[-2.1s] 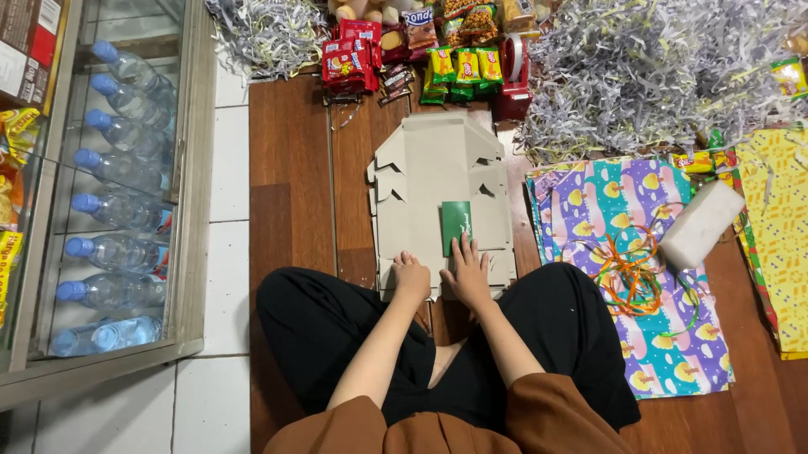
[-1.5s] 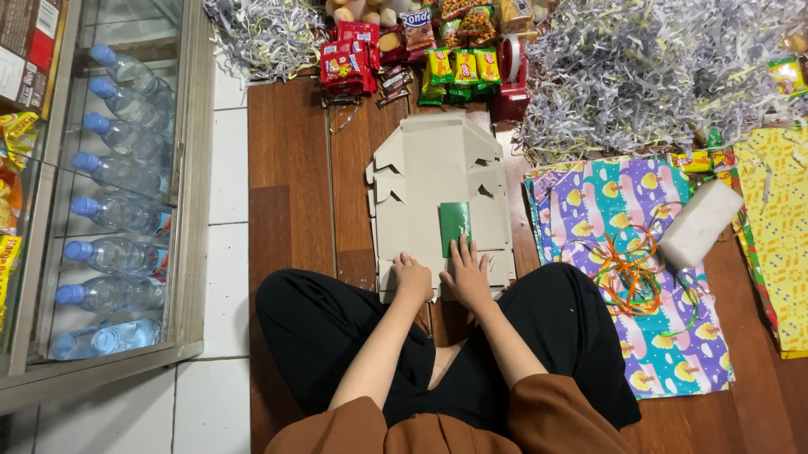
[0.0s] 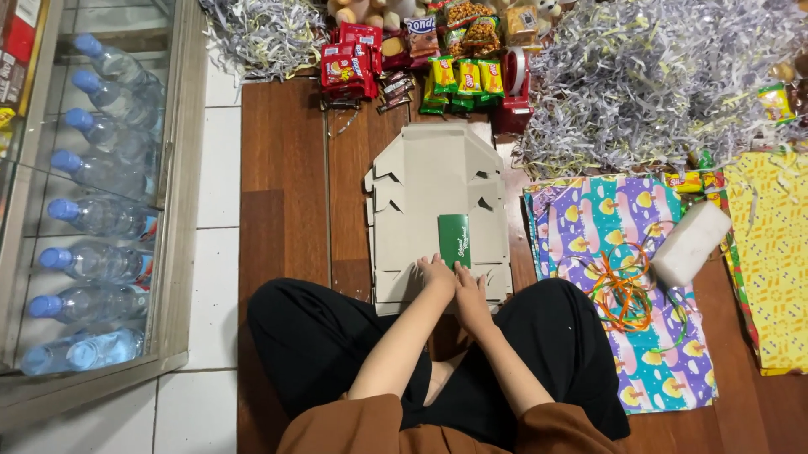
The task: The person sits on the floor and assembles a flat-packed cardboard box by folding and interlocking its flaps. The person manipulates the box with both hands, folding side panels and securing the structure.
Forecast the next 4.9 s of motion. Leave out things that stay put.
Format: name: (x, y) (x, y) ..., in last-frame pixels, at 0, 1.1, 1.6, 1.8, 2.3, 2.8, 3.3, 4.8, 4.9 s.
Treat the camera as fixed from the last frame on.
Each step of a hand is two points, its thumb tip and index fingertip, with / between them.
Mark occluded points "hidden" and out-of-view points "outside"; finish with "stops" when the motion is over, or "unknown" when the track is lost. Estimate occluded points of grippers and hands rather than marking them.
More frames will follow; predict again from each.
right hand: (454, 302)/(449, 270) (442, 234)/(459, 211) (447, 264)/(459, 240) (449, 278)/(458, 255) (456, 324)/(456, 297) (484, 301)/(504, 277) (486, 296)/(495, 278) (459, 299)/(458, 261) (454, 295)/(455, 264)

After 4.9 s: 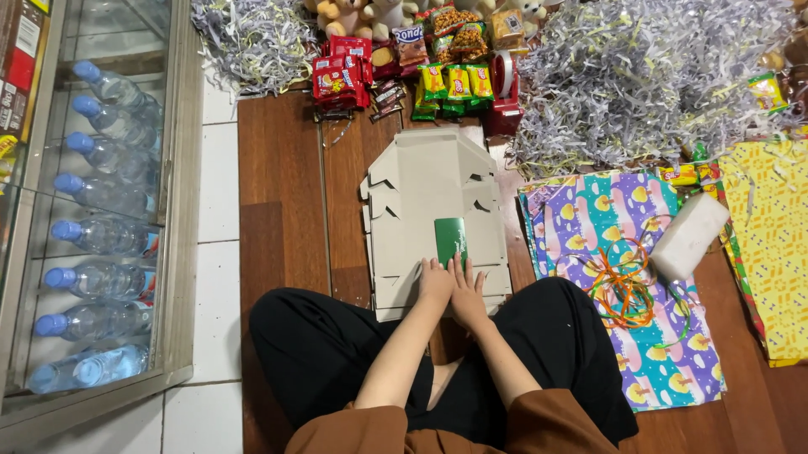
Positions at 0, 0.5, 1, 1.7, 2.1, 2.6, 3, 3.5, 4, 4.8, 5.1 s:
left hand: (438, 292)/(443, 276) (415, 280)/(422, 267) (385, 303)/(368, 275) (417, 318)/(387, 280) (397, 289)/(389, 285) (396, 313)/(396, 271) (417, 313)/(409, 283) (409, 326)/(420, 296) (416, 327)/(421, 295) (418, 323)/(421, 294) (412, 321)/(416, 293)
right hand: (449, 292)/(449, 261) (440, 301)/(448, 260) (442, 300)/(449, 258) (442, 298)/(449, 258) (442, 299)/(449, 258) (440, 298)/(449, 256) (440, 300)/(449, 257) (441, 301)/(449, 257) (456, 301)/(451, 258) (423, 283)/(446, 256) (459, 267)/(459, 258)

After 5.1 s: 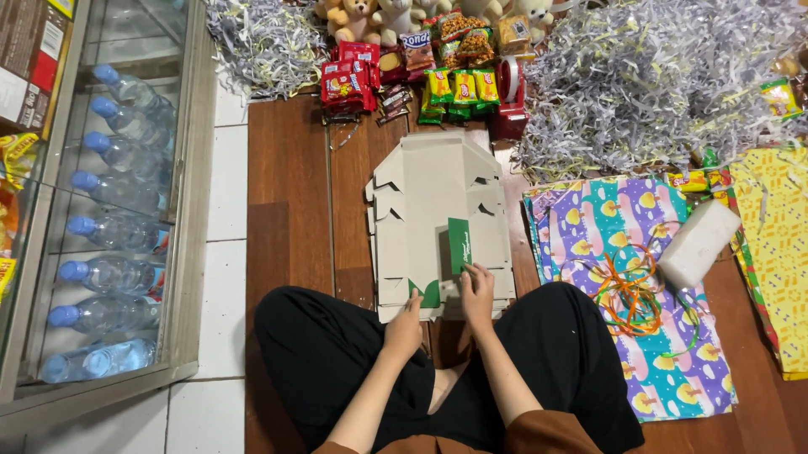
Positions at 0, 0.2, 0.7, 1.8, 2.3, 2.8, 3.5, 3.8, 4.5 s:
left hand: (415, 327)/(420, 299) (415, 328)/(423, 299) (416, 320)/(426, 300) (413, 324)/(414, 279) (417, 325)/(422, 283) (416, 306)/(421, 282) (426, 320)/(423, 284) (389, 275)/(388, 255) (397, 271)/(385, 253)
right hand: (463, 274)/(464, 265) (480, 274)/(477, 269) (454, 277)/(458, 274) (469, 279)/(473, 276) (467, 279)/(471, 278) (469, 286)/(486, 259) (428, 292)/(450, 263) stops

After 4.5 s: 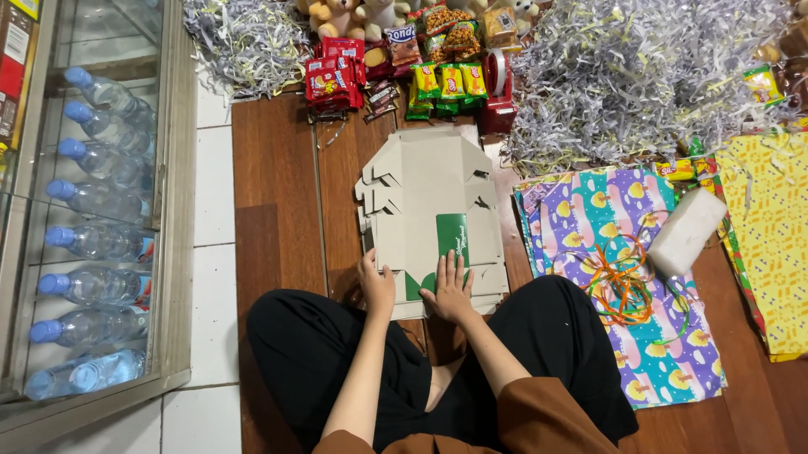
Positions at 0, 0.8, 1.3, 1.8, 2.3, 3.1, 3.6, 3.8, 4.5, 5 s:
left hand: (385, 268)/(373, 250) (397, 270)/(384, 258) (390, 256)/(387, 252) (420, 278)/(418, 254) (425, 298)/(417, 259) (414, 306)/(414, 267) (419, 303)/(418, 266) (419, 300)/(418, 265) (415, 300)/(414, 263) (408, 295)/(408, 252)

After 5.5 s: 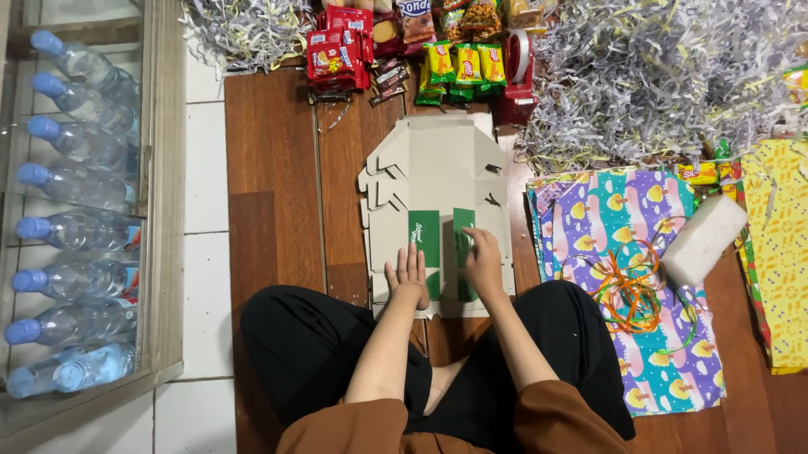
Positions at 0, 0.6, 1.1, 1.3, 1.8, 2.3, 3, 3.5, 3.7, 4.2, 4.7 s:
flat cardboard box with green print: (441, 212) (444, 212) (446, 218) (444, 221) (442, 235) (448, 236) stops
left hand: (413, 299)/(418, 253) (452, 302)/(424, 253) (438, 289)/(422, 255) (420, 283)/(419, 257) (428, 260)/(421, 238) (442, 266)/(434, 241) stops
right hand: (476, 253)/(463, 229) (488, 251)/(485, 241) (472, 252)/(475, 247) (476, 257)/(475, 252) (473, 273)/(474, 272) (502, 258)/(500, 248) (486, 225)/(483, 209) (455, 228)/(467, 205) (454, 229)/(468, 204) (453, 230)/(468, 205) (454, 247)/(465, 221)

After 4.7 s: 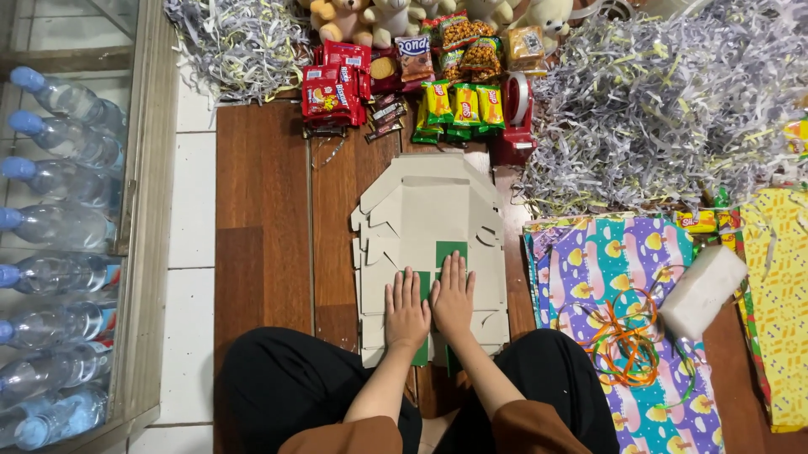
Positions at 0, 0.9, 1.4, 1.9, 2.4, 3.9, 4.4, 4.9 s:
left hand: (426, 302)/(418, 273) (422, 303)/(416, 275) (424, 305)/(416, 275) (423, 305)/(416, 275) (388, 263)/(374, 245) (424, 286)/(429, 262) stops
right hand: (435, 283)/(447, 257) (425, 283)/(445, 257) (426, 284)/(445, 258) (428, 284)/(446, 258) (427, 285)/(443, 258) (432, 282)/(444, 258) (436, 279)/(445, 259) (492, 232)/(492, 222)

